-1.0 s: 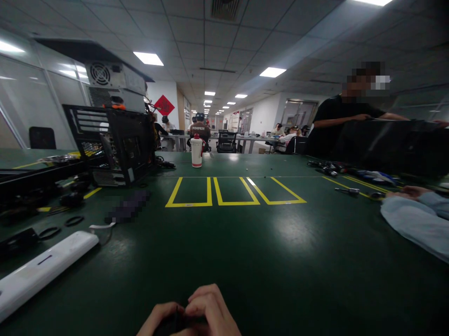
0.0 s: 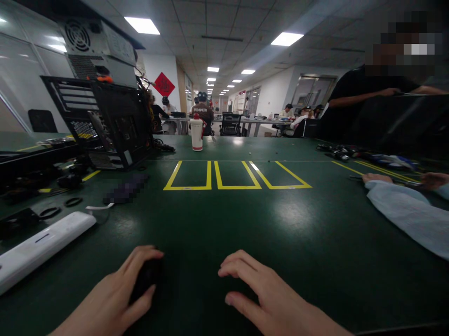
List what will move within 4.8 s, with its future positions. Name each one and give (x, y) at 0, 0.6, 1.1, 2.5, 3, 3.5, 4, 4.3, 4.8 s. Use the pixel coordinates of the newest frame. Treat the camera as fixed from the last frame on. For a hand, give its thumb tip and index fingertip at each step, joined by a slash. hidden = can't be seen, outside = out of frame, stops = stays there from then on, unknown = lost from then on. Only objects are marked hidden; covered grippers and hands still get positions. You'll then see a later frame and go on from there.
black cylindrical lens body: hidden (218, 191) (217, 200) (215, 200) stops
black round lens ring: (240, 290) (224, 192) (224, 199) (220, 198) stops
right hand: (232, 296)/(219, 275) (224, 190)/(222, 185) (227, 199)/(225, 191) (222, 203)/(221, 192) stops

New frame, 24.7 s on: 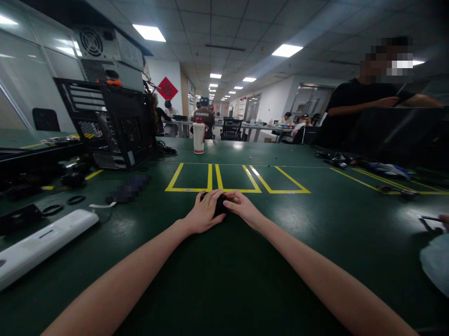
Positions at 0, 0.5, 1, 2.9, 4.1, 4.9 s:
black cylindrical lens body: (217, 205) (218, 205) (216, 197) (105, 293) (218, 203) (219, 203)
black round lens ring: (223, 203) (226, 204) (233, 206) (232, 312) (224, 202) (224, 202)
left hand: (224, 215)/(226, 193) (224, 215)/(225, 193) (224, 203)/(221, 191) (130, 283)/(142, 254) (225, 215)/(227, 193) (225, 213)/(226, 193)
right hand: (225, 205)/(225, 196) (225, 211)/(225, 198) (229, 213)/(229, 200) (223, 330)/(211, 300) (226, 208)/(224, 197) (226, 203)/(224, 196)

